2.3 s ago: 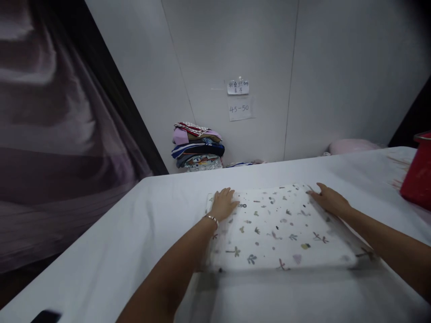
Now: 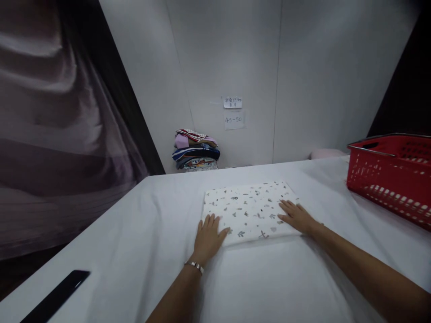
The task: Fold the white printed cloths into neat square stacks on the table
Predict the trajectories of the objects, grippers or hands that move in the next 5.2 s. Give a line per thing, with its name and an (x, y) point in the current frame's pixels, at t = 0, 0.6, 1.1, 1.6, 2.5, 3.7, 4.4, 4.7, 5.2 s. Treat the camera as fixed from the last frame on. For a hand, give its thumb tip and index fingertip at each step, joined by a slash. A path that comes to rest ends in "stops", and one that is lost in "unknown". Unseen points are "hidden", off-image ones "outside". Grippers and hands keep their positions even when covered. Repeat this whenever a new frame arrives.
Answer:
left hand: (227, 230)/(220, 218) (225, 206)/(216, 199) (228, 197)/(220, 191) (225, 197)/(218, 191) (224, 195)/(218, 190) (218, 194)/(216, 189) (218, 194)/(216, 189) (219, 194)/(216, 190) (261, 190)/(262, 184)
right hand: (277, 216)/(276, 205) (272, 197)/(274, 190) (264, 191)/(266, 185) (270, 193)/(271, 188) (283, 185)/(284, 187) (282, 185)/(283, 186) (276, 192)/(272, 190) (274, 195)/(269, 192) (274, 190)/(276, 190)

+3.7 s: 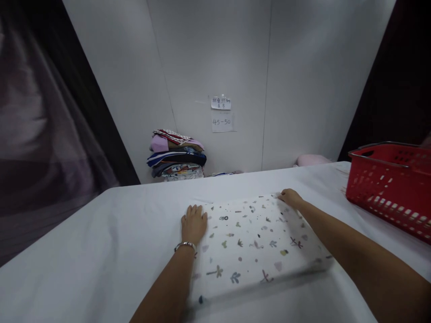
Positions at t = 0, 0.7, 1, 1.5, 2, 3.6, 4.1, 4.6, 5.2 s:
white printed cloth: (251, 242) (248, 245) (251, 246) (251, 245) (257, 242) (256, 243) (275, 281) outside (249, 250)
left hand: (204, 213)/(201, 207) (204, 214)/(201, 206) (205, 214)/(201, 207) (260, 209)/(261, 201) (272, 206)/(276, 209) (211, 213)/(214, 212) outside/(145, 307) unknown
right hand: (280, 198)/(281, 198) (276, 209)/(271, 206) (277, 217)/(270, 212) (277, 209)/(279, 208) (283, 214)/(278, 213) (317, 233)/(307, 226) unknown

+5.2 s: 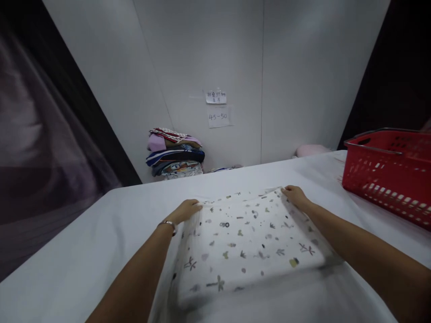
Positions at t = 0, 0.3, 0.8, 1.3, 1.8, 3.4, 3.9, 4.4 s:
white printed cloth: (246, 240) (246, 237) (248, 236) (251, 236) (252, 235) (250, 230) (272, 231) (282, 239)
left hand: (202, 206)/(200, 208) (203, 201)/(202, 202) (203, 201)/(202, 201) (221, 199)/(215, 198) (236, 194)/(235, 194) (193, 212)/(183, 211) (216, 249)/(202, 242) (224, 250)/(218, 231)
right hand: (281, 190)/(284, 195) (281, 188)/(281, 191) (279, 187)/(280, 190) (278, 187)/(279, 189) (278, 186)/(279, 189) (307, 216)/(310, 209) unknown

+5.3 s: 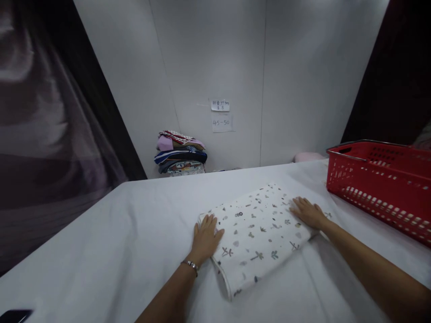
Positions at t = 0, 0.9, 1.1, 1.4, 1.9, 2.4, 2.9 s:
white printed cloth: (259, 233) (256, 243) (259, 243) (259, 243) (246, 167) (248, 224) (248, 231)
right hand: (292, 212)/(290, 204) (265, 195)/(257, 191) (266, 195)/(261, 192) (271, 190)/(268, 190) (292, 143)/(294, 143) (310, 239)/(301, 238) (319, 256)/(302, 246)

